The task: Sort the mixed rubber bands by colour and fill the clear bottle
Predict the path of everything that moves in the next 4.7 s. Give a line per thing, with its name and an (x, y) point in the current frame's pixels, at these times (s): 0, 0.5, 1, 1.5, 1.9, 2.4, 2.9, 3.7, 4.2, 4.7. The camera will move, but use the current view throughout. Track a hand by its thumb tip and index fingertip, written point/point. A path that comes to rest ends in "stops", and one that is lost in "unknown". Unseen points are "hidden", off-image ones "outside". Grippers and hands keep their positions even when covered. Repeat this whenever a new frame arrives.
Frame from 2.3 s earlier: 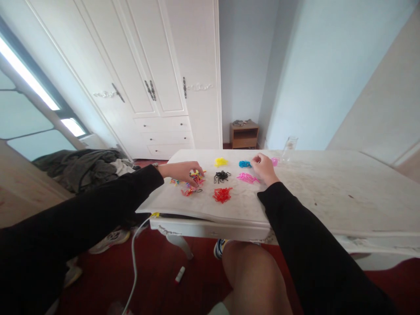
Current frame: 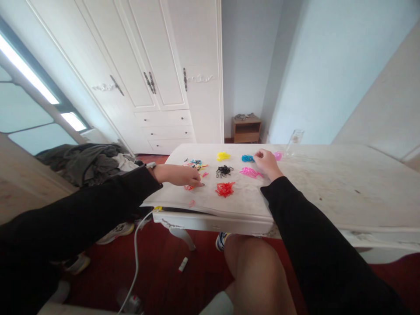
bunch of mixed rubber bands: hidden hidden hidden (205, 162) (216, 150) (219, 153) (220, 154) (219, 153) stops
left hand: (204, 187)/(190, 188) (192, 201)/(187, 201) unknown
right hand: (256, 158)/(256, 159) (255, 159)/(256, 159) (255, 159)/(256, 160) (254, 157)/(255, 159) (253, 156)/(254, 159) (222, 162)/(221, 162) (240, 142)/(239, 142) (230, 163)/(229, 164) (229, 163)/(228, 166) (225, 178)/(224, 179)

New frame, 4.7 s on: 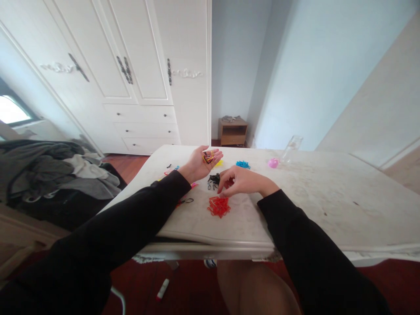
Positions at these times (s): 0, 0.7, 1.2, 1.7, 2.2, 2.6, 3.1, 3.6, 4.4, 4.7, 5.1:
bunch of mixed rubber bands: (209, 157) (217, 164) (220, 168) (213, 163) (208, 158) (214, 161) (217, 167) (214, 168) (213, 166) (215, 168) (216, 171)
black rubber band: hidden hidden (222, 165) (229, 154) (218, 172) hidden hidden hidden hidden hidden hidden
left hand: (209, 148)/(218, 148) (220, 152)/(233, 156) (223, 154)/(231, 161) (213, 149)/(225, 153) (203, 145)/(217, 147) (210, 145)/(228, 150) (217, 149)/(233, 156) (222, 158)/(225, 156) (218, 158)/(229, 158) (220, 161)/(230, 159) (222, 165)/(226, 162)
right hand: (220, 192)/(218, 193) (222, 163)/(221, 163) (223, 163)/(221, 164) (231, 155)/(231, 156) (218, 171)/(220, 172) (220, 165)/(221, 165) (230, 161)/(228, 163) (229, 157)/(229, 160) (227, 160)/(226, 161) (223, 167)/(221, 167) (226, 168)/(227, 170)

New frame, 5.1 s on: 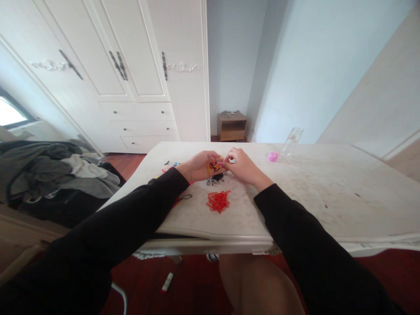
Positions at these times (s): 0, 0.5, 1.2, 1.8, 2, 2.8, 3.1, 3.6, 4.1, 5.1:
bunch of mixed rubber bands: (214, 166) (211, 163) (212, 164) (212, 167) (213, 167) (207, 158) (208, 158) stops
black rubber band: hidden hidden hidden hidden hidden (218, 182) (217, 199) stops
left hand: (221, 160)/(225, 157) (217, 154)/(225, 156) (218, 151)/(231, 156) (220, 152)/(228, 155) (220, 152)/(231, 155) (207, 144)/(218, 145) (208, 144)/(219, 146) (210, 144)/(224, 149) stops
right hand: (225, 163)/(225, 166) (242, 159)/(245, 162) (224, 163)/(223, 164) (217, 168)/(218, 170) (219, 167)/(221, 169) (222, 181)/(222, 183) (217, 195)/(218, 195) (219, 171)/(222, 173) (219, 199)/(215, 200) (219, 199)/(216, 200)

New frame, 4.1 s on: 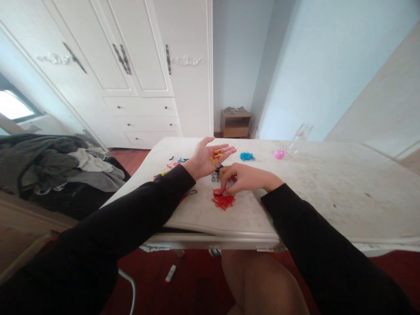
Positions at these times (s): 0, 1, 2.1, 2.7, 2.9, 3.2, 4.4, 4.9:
bunch of mixed rubber bands: (216, 156) (216, 155) (216, 155) (216, 156) (212, 149) (207, 151) (210, 154) (210, 154)
black rubber band: (223, 195) (223, 195) (220, 198) (216, 201) (220, 173) hidden hidden hidden
left hand: (217, 139)/(228, 143) (217, 139)/(228, 143) (217, 140)/(228, 142) (217, 139)/(228, 142) (208, 134)/(220, 134) (203, 135)/(213, 134) (210, 138)/(219, 138) (211, 138)/(220, 138)
right hand: (224, 195)/(221, 196) (225, 195)/(222, 196) (223, 197)/(217, 198) (222, 198)/(219, 199) (222, 173)/(222, 174) (224, 166)/(225, 167) (231, 197)/(232, 195) (230, 194)/(232, 192)

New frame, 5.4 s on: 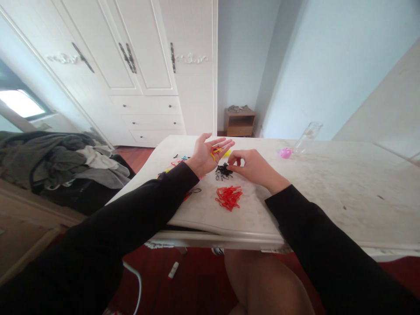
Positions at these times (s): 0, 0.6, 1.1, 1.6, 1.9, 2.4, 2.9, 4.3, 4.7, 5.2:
bunch of mixed rubber bands: (215, 151) (225, 159) (226, 162) (212, 151) (220, 155) (225, 159) (220, 156) (212, 150) (214, 151) (212, 148)
yellow rubber band: hidden hidden hidden hidden hidden (229, 155) (248, 142) (228, 151) hidden hidden
yellow rubber band: hidden hidden hidden hidden hidden hidden hidden hidden (212, 157) (229, 148)
left hand: (214, 135)/(225, 136) (226, 140)/(243, 145) (230, 147)/(243, 148) (210, 137)/(219, 134) (218, 138)/(231, 141) (225, 140)/(241, 145) (220, 139)/(232, 144) (209, 136)/(219, 134) (211, 136)/(224, 136) (206, 135)/(218, 133)
right hand: (230, 166)/(231, 166) (232, 154)/(230, 156) (236, 153)/(235, 156) (236, 155)/(235, 159) (229, 158)/(230, 161) (232, 154)/(233, 158) (255, 140)/(255, 143) (235, 152)/(228, 153) (217, 159)/(219, 164) (233, 147)/(231, 152)

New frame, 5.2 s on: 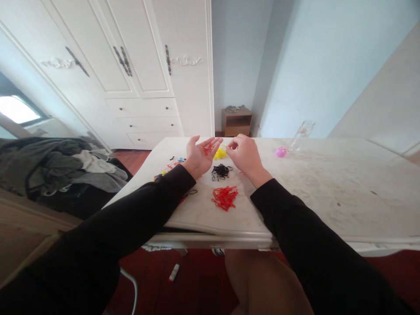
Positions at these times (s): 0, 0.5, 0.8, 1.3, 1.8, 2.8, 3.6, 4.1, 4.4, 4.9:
bunch of mixed rubber bands: (207, 149) (213, 151) (215, 152) (210, 150) (210, 151) (209, 151) (216, 154) (214, 154) (215, 152) hidden
red rubber band: hidden hidden hidden hidden hidden hidden (216, 158) (221, 186) hidden hidden
left hand: (201, 137)/(213, 134) (208, 139)/(220, 137) (217, 146)/(222, 139) (208, 139)/(216, 137) (207, 139)/(219, 139) (208, 140)/(218, 138) (216, 140)/(231, 144) (213, 142)/(225, 141) (214, 141)/(228, 142) (219, 141)/(233, 148)
right hand: (228, 148)/(226, 152) (233, 144)/(229, 147) (242, 145)/(236, 149) (236, 156)/(231, 158) (230, 147)/(225, 147) (220, 165)/(220, 167) (219, 159)/(214, 162) (221, 184)/(220, 184) (217, 161)/(218, 161) (225, 159)/(220, 161)

